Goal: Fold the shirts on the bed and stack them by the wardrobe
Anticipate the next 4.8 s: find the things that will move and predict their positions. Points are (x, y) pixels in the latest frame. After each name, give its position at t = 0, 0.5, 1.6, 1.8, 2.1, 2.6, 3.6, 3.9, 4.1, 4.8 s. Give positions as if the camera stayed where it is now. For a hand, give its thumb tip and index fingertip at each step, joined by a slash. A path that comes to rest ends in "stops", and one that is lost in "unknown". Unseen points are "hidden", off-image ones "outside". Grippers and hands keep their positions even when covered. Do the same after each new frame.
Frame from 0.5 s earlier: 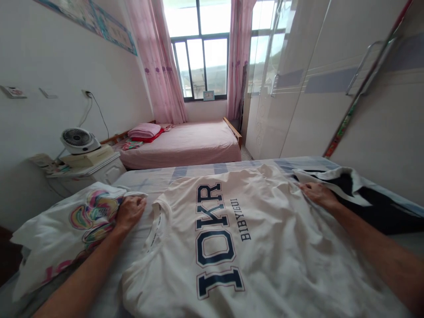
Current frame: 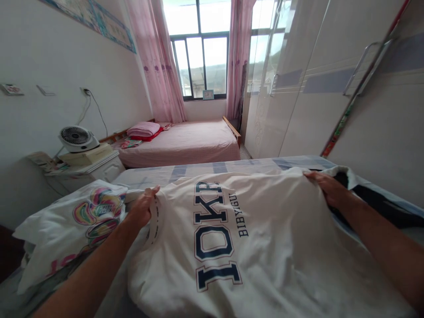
white T-shirt with navy IOKR lettering: (238, 234) (230, 156) (234, 199) (238, 207) (239, 209) (238, 210) (232, 210) (238, 208) stops
left hand: (165, 191)/(163, 194) (157, 107)/(144, 99) (143, 201)/(144, 185) (145, 217)/(148, 202) (142, 229)/(149, 210) (171, 205)/(166, 198) (163, 198)/(167, 187) (187, 221)/(192, 209) (189, 218)/(192, 206) (222, 234)/(229, 218)
right hand: (302, 177)/(295, 178) (306, 114)/(309, 106) (329, 191)/(323, 181) (343, 215)/(334, 202) (351, 223)/(342, 211) (314, 212)/(310, 210) (307, 212)/(302, 202) (286, 225)/(280, 207) (302, 232)/(295, 213) (308, 206)/(303, 202)

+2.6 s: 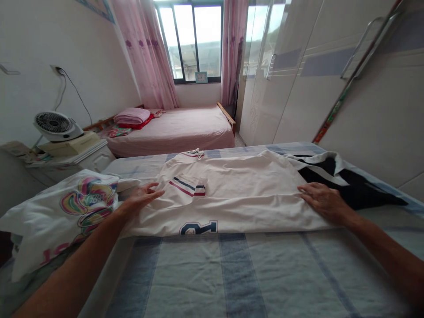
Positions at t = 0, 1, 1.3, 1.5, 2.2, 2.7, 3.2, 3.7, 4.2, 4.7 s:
white T-shirt with navy IOKR lettering: (232, 194) (226, 195) (231, 193) (231, 193) (231, 193) (231, 193) (231, 193) (230, 193) (225, 193) (220, 195)
left hand: (165, 192)/(160, 186) (157, 186)/(160, 174) (182, 207)/(186, 195) (184, 204)/(186, 193) (216, 217)/(223, 202) (218, 222)/(221, 202) (156, 221)/(160, 206) (170, 181)/(169, 182) (165, 182)/(168, 182) (153, 199)/(157, 195)
right hand: (302, 194)/(298, 192) (295, 194)/(292, 185) (276, 206)/(271, 191) (290, 212)/(285, 195) (297, 189)/(293, 185) (286, 200)/(280, 188) (227, 192)/(220, 188) (197, 180)/(206, 186) (197, 182)/(198, 181) (202, 194)/(197, 196)

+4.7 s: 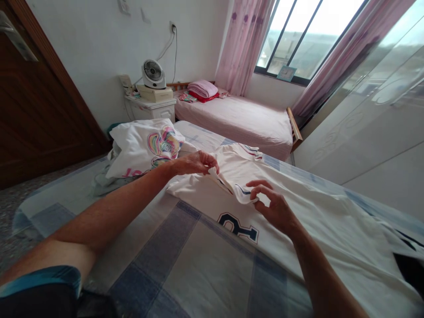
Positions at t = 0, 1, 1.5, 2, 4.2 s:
white T-shirt with navy IOKR lettering: (278, 216) (280, 215) (294, 223) (273, 220) (277, 224)
left hand: (210, 176)/(215, 175) (209, 166)/(210, 165) (220, 186)/(221, 178) (227, 157)/(225, 158) (191, 180)/(194, 187)
right hand: (256, 201)/(253, 201) (242, 218)/(235, 204) (245, 218)/(243, 196) (345, 216)/(342, 211) (366, 262)/(355, 250)

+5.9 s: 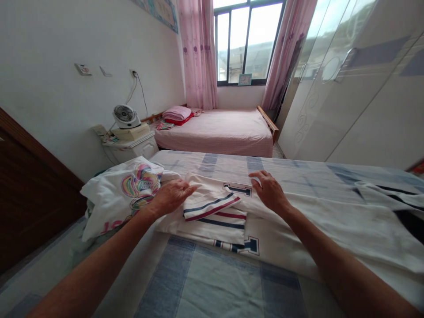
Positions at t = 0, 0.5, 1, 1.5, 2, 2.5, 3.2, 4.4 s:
left hand: (195, 190)/(191, 193) (189, 208)/(190, 207) (186, 206)/(190, 203) (198, 201)/(197, 206) (205, 197)/(203, 202) (205, 205)/(207, 179) (193, 197)/(201, 193) unknown
right hand: (253, 180)/(248, 178) (232, 197)/(227, 183) (237, 222)/(232, 223) (225, 238)/(223, 220) (231, 225)/(227, 223) (240, 210)/(244, 188) (242, 216)/(240, 211) outside

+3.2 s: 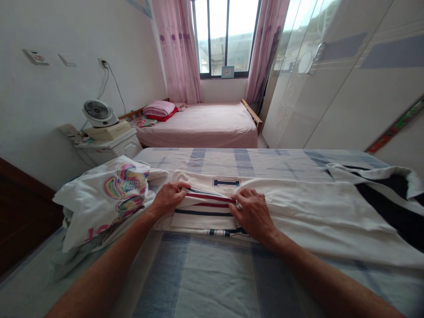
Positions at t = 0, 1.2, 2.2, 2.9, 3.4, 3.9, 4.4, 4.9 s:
white T-shirt with navy IOKR lettering: (262, 209) (260, 209) (264, 212) (264, 212) (261, 212) (270, 212) (300, 209) (306, 214)
right hand: (232, 204)/(230, 200) (379, 211)/(386, 216) (321, 192)/(320, 182) (325, 202)/(322, 189) (233, 219)/(229, 196) (246, 211)/(244, 192) (386, 187)/(338, 188) unknown

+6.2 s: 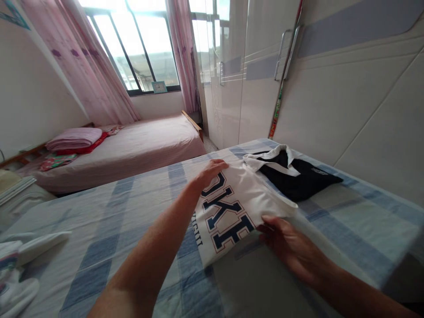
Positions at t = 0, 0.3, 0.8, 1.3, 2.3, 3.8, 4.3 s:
white T-shirt with navy IOKR lettering: (235, 208) (224, 198) (189, 160) (200, 211) (199, 215) (225, 193) (286, 161)
left hand: (229, 165)/(226, 171) (192, 150)/(187, 155) (141, 162)/(142, 168) (168, 220)/(161, 216) (192, 213)/(189, 198) (165, 203)/(170, 191) (169, 202)/(175, 196)
right hand: (262, 216)/(261, 215) (268, 187)/(258, 187) (221, 161)/(214, 158) (226, 205)/(227, 208) (204, 205)/(202, 192) (237, 174)/(234, 169) (309, 148)/(309, 148)

